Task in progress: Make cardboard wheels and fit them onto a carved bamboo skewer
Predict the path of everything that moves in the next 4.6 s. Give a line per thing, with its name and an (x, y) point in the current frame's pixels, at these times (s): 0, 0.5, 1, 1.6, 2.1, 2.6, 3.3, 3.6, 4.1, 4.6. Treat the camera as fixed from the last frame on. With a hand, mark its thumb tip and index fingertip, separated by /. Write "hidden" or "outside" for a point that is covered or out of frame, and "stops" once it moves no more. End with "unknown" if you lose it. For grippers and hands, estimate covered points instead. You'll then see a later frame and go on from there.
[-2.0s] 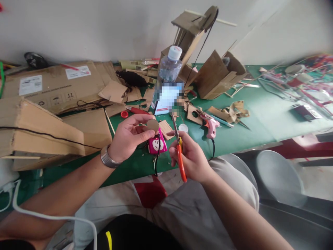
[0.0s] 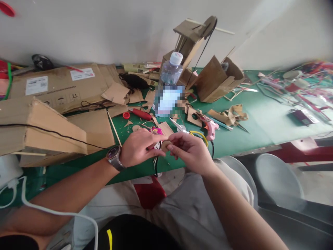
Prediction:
round cardboard disc: (166, 146) (178, 132) (177, 132) (174, 135) (166, 138) (166, 139) (165, 140) (165, 139) (165, 140) (165, 142)
round cardboard disc: (136, 128) (140, 130) (142, 127) (153, 130) (160, 138) (161, 137) (162, 138) (163, 138) stops
left hand: (166, 155)/(168, 138) (142, 136)/(144, 129) (144, 131)/(143, 127) (157, 136)/(156, 126) (161, 148)/(166, 132) (159, 146)/(163, 132) (159, 142)/(158, 137) (162, 145)/(161, 139) (162, 151)/(164, 139) (160, 147)/(164, 138)
right hand: (167, 145)/(166, 141) (179, 131)/(178, 127) (178, 131)/(176, 124) (173, 136)/(173, 129) (165, 139)/(166, 134) (165, 141)/(167, 135) (165, 141)/(165, 135) (165, 142)/(166, 136) (165, 141)/(167, 135) (165, 146)/(166, 141)

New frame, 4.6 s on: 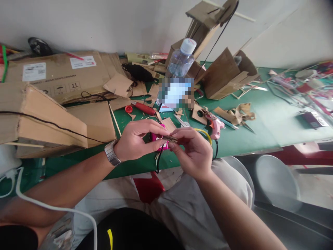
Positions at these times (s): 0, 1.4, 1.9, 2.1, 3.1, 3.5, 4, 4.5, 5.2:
round cardboard disc: (171, 140) (168, 141) (166, 141) (168, 143) (166, 142) (167, 145) (163, 142) (167, 151) (167, 151)
round cardboard disc: (169, 138) hidden hidden hidden hidden hidden hidden (171, 151) (171, 152)
left hand: (165, 144)/(170, 135) (168, 141)/(165, 135) (167, 138)/(167, 137) (168, 141)/(168, 139) (168, 142)/(165, 134) (168, 144)/(165, 130) (165, 140)/(168, 128) (167, 151)/(168, 138) (169, 151)/(163, 138)
right hand: (170, 143)/(172, 139) (161, 149)/(166, 133) (159, 155)/(169, 135) (160, 154)/(174, 141) (159, 151)/(162, 135) (159, 153)/(160, 138) (160, 162)/(167, 125) (158, 165)/(161, 140) (157, 163)/(160, 144)

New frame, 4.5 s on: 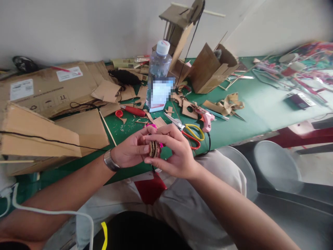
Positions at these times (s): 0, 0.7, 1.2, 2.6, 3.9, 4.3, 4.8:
round cardboard disc: (153, 149) (154, 149) (154, 148) (124, 111) hidden hidden hidden
bamboo skewer: (108, 129) (108, 129) (108, 129) (108, 129) (125, 119) (138, 113) (123, 111)
left hand: (152, 149)/(155, 136) (154, 148)/(150, 137) (155, 148)/(149, 136) (124, 108)/(121, 106) unknown
right hand: (145, 163)/(144, 139) (144, 161)/(144, 143) (144, 156)/(143, 141) (146, 146)/(142, 142) (144, 139)/(138, 139) (154, 133)/(146, 134) (138, 130)/(132, 135)

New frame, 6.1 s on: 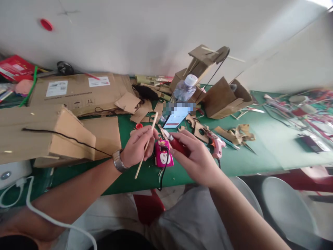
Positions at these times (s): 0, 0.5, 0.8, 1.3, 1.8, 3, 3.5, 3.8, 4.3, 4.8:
bamboo skewer: (147, 145) (159, 154) (162, 156) (150, 158) (145, 153) (139, 161) (140, 160) (139, 161) (140, 160) (143, 150)
red-handled carving knife: (175, 144) (176, 152) (175, 156) (164, 167) (158, 159) (155, 158) (155, 156) (155, 160) (153, 153) (154, 159)
left hand: (153, 128)/(156, 137) (164, 141)/(162, 152) (162, 141)/(162, 150) (149, 145)/(150, 156) (150, 148)/(150, 160) (149, 150)/(146, 164) (151, 146)/(145, 162) (149, 146)/(143, 161) (146, 143)/(149, 155) (150, 149)/(150, 165)
right hand: (170, 147)/(165, 136) (172, 157)/(164, 149) (172, 156)/(166, 154) (157, 154)/(154, 166) (153, 152)/(156, 167) (149, 154)/(155, 168) (150, 152)/(154, 167) (151, 150)/(154, 164) (155, 153)/(156, 143) (156, 158)/(155, 156)

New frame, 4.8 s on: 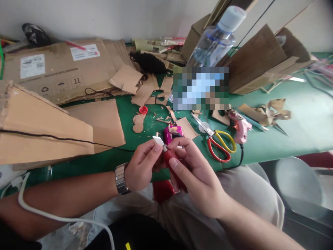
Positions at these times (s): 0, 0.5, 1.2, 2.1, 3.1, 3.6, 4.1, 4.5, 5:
bamboo skewer: (154, 153) (154, 155) (153, 156) (152, 160) (151, 163) (152, 166) (152, 161) stops
left hand: (161, 141)/(161, 160) (164, 141)/(159, 160) (166, 140)/(157, 160) (156, 137)/(157, 155) (165, 140)/(156, 158) (165, 142)/(159, 161) (157, 135)/(158, 150) (162, 139)/(157, 156) (164, 140)/(157, 159)

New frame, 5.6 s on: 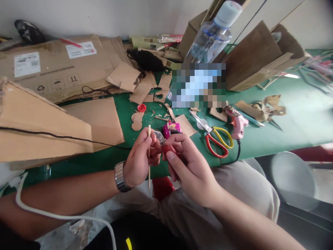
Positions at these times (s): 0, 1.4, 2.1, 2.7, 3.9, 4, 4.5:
red-handled carving knife: (169, 152) (169, 152) (169, 153) (169, 151) (170, 149) (171, 149) (169, 145)
left hand: (157, 132)/(154, 141) (163, 138)/(159, 152) (162, 137)/(158, 154) (165, 135)/(159, 153) (163, 133)/(159, 151) stops
right hand: (168, 150)/(165, 147) (168, 149)/(165, 146) (168, 149)/(166, 147) (168, 146)/(167, 145) (169, 148)/(160, 154) (168, 148)/(160, 154) (170, 145)/(163, 148)

